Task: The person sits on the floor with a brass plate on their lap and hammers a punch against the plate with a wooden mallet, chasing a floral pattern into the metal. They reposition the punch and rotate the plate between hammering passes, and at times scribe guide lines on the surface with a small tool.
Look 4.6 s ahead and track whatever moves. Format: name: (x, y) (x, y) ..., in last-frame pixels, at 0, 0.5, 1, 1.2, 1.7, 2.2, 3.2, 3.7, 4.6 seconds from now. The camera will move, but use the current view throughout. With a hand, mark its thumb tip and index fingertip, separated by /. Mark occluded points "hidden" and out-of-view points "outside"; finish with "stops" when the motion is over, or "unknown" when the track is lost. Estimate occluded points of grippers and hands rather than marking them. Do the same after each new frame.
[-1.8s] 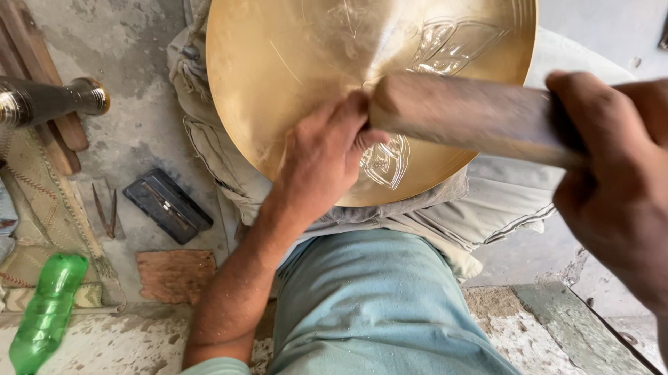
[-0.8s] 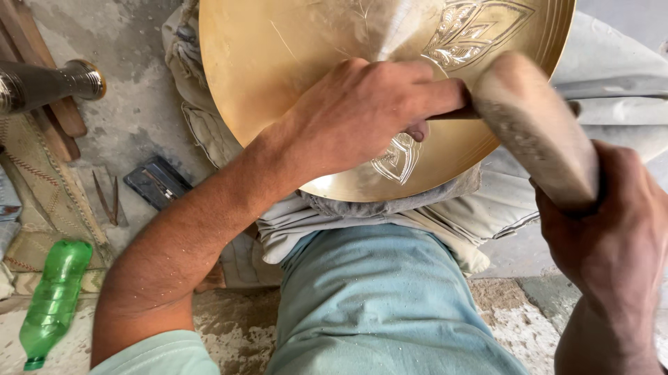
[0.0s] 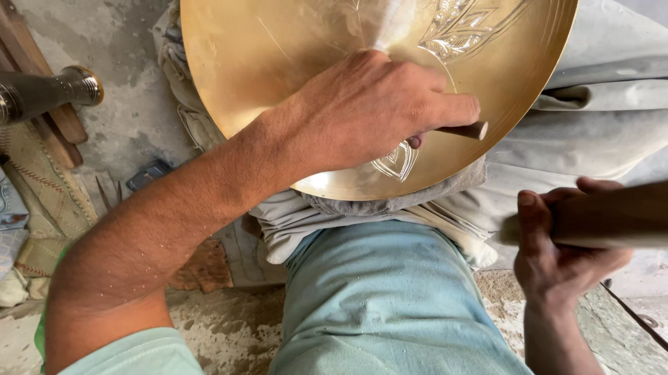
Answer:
round brass plate: (378, 54) (378, 54) (378, 54) (378, 54) (378, 54) (376, 32) (419, 19) stops
wooden mallet stick: (595, 219) (609, 212) (604, 229) (621, 214) (622, 176) (641, 156) (659, 51) (641, 12) (613, 8)
small punch tool: (451, 129) (448, 119) (456, 118) (455, 124) (433, 72) (216, 129) (376, 86) hidden hidden
left hand: (427, 113)/(459, 109) (430, 119)/(466, 97) (434, 115)/(461, 104) (438, 109)/(478, 105) (427, 95)/(445, 68) (239, 134)/(227, 115) (402, 105)/(376, 64) (400, 108)/(390, 76) (398, 107)/(369, 82)
right hand: (521, 200)/(567, 189) (519, 188)/(575, 169) (532, 205)/(586, 189) (522, 201)/(554, 198) (545, 188)/(573, 177) (565, 178)/(599, 165) outside outside outside

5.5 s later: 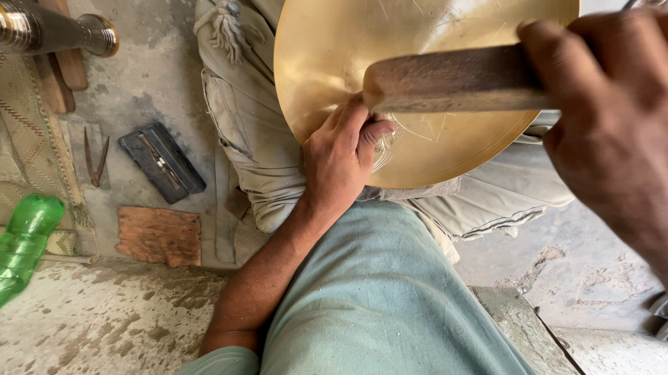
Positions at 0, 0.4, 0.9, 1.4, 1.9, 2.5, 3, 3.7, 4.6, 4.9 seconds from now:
wooden mallet stick: (527, 77) (562, 49) (533, 77) (537, 74) (554, 83) (540, 49) (552, 38) (521, 76) (437, 229) (437, 229)
small punch tool: hidden (376, 110) (374, 112) (371, 113) (369, 114) (371, 113) (368, 115) hidden (300, 120) (312, 141)
left hand: (392, 123)/(376, 96) (392, 123)/(376, 100) (389, 124)/(376, 100) (393, 123)/(372, 109) (387, 127)/(369, 103) (391, 130)/(372, 105) (388, 131)/(367, 109) (386, 129)/(366, 116) (325, 121)/(306, 107) (339, 146)/(321, 131)
right hand: (570, 90)/(560, 13) (578, 94)/(557, 12) (584, 91)/(564, 35) (576, 88)/(541, 23) (600, 107)/(579, 49) (535, 79)/outside (560, 75)/(528, 26) (542, 89)/(530, 38) (547, 269)/(573, 251) (550, 290)/(575, 272)

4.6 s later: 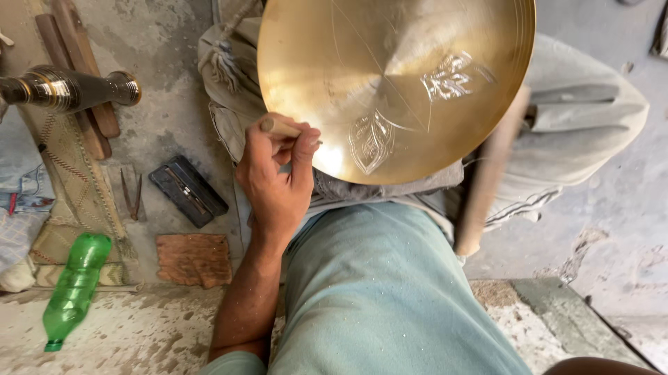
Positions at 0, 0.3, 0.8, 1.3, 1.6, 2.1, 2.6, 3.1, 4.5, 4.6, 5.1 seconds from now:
wooden mallet stick: (488, 177) (488, 177) (488, 177) (488, 177) (488, 177) (488, 177) (488, 177) (488, 177) (550, 25) (570, 36) (555, 1)
small punch tool: (289, 131) (302, 149) (292, 156) (277, 152) (263, 142) (235, 82) (282, 161) (240, 123) (370, 63) (371, 67) (357, 69)
left hand: (312, 129)/(293, 119) (328, 150)/(309, 139) (317, 156)/(296, 144) (301, 151)/(283, 146) (286, 140)/(272, 134) (252, 90)/(238, 66) (302, 161)/(286, 157) (258, 121)/(239, 102) (378, 80)/(362, 55) (381, 81)/(364, 61) (374, 82)/(356, 58)
right hand: (575, 250)/(603, 227) (580, 271)/(607, 249) (622, 249)/(641, 225) (640, 256)/(646, 230) (659, 220)/(658, 193) (478, 152)/(473, 138) (531, 18)/(540, 6) (505, 155)/(494, 149) (535, 66)/(562, 6) (550, 50)/outside (538, 15)/outside

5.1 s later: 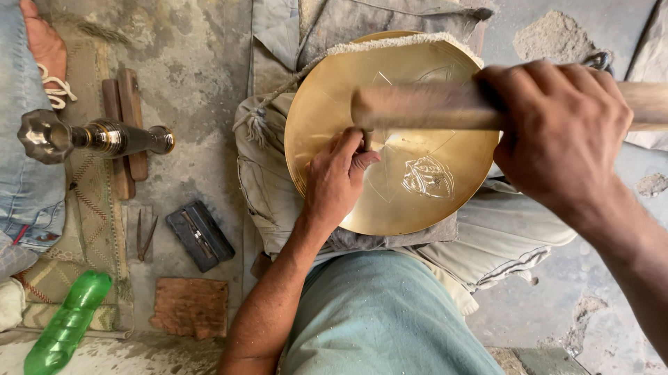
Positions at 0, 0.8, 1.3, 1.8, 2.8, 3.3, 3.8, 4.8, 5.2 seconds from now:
wooden mallet stick: (511, 106) (479, 97) (469, 102) (469, 107) (471, 107) (471, 105) (461, 114) (482, 126) (523, 138)
small punch tool: (367, 141) (355, 150) (353, 157) (352, 162) (355, 173) (356, 177) (356, 180) (367, 187) (408, 177)
left hand: (380, 151)/(367, 132) (374, 158)/(356, 148) (371, 165)/(355, 162) (372, 166)/(355, 165) (373, 172)/(354, 175) (375, 177)/(359, 179) (377, 184)/(360, 181) (388, 190)/(373, 185) (411, 192)/(411, 171)
right hand: (502, 114)/(491, 77) (487, 101)/(476, 73) (482, 106)/(466, 70) (476, 112)/(453, 74) (469, 100)/(455, 88) (458, 97)/(443, 93) (467, 111)/(446, 92) (475, 117)/(472, 115) (511, 164)/(534, 131)

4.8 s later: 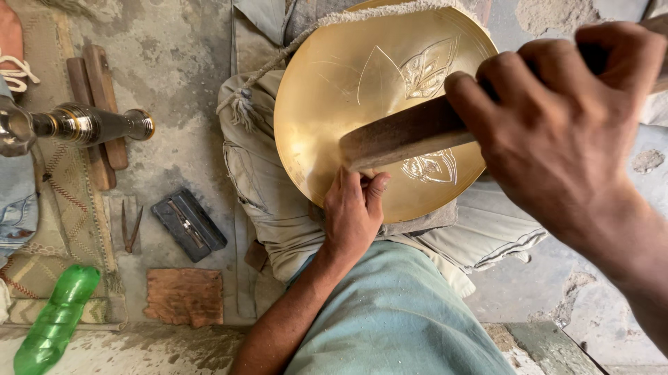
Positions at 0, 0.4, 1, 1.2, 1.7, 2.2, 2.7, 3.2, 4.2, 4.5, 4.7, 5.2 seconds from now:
wooden mallet stick: (496, 106) (537, 119) (565, 184) (539, 207) (430, 259) stops
small punch tool: (365, 173) (409, 162) (356, 170) (241, 154) (270, 162) hidden hidden hidden hidden (421, 224) (427, 203) (407, 177)
left hand: (388, 176)/(372, 170) (413, 177)/(413, 155) (369, 178)/(365, 165) (263, 151)/(248, 145) (292, 171)/(277, 165) (261, 218)/(255, 213) (266, 221)/(257, 213) (261, 216)/(249, 206) (344, 247)/(339, 229) (365, 245)/(343, 218) (365, 235)/(354, 214) (370, 224)/(355, 197)
right hand: (488, 95)/(485, 93) (523, 147)/(551, 110) (545, 205)/(573, 187) (506, 213)/(534, 212) (462, 162)/(470, 161) (542, 167)/(566, 149) (532, 176)/(561, 160) (536, 186)/(568, 168) (402, 266)/(395, 226) (409, 225)/(404, 211) (409, 192)/(421, 187) (394, 178)/(393, 159)

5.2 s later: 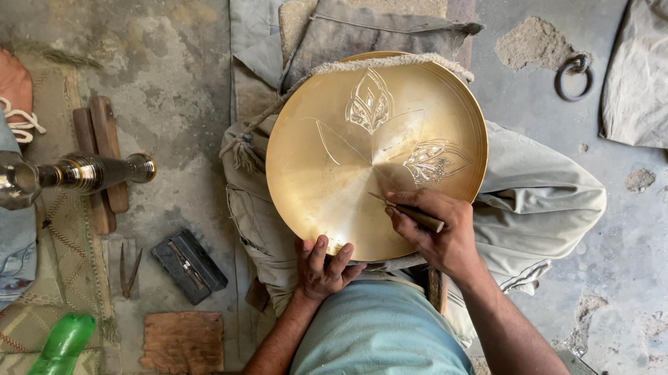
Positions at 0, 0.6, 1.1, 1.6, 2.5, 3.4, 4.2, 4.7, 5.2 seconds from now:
small punch tool: (409, 211) (412, 213) (411, 216) (412, 219) (410, 224) (409, 235) (414, 244) (430, 277) (335, 234)
left hand: (375, 259)/(358, 234) (374, 261)/(358, 234) (374, 261)/(358, 234) (373, 260)/(358, 234) (373, 261)/(359, 235) (374, 260)/(360, 234) (375, 260)/(360, 234) (368, 307)/(353, 266) (336, 229)/(329, 212)
right hand: (397, 213)/(394, 195) (400, 216)/(395, 204) (399, 221)/(394, 210) (400, 222)/(395, 212) (403, 228)/(393, 219) (401, 239)/(391, 232) (406, 248)/(398, 242) (420, 296)/(432, 277) (472, 245)/(481, 237)

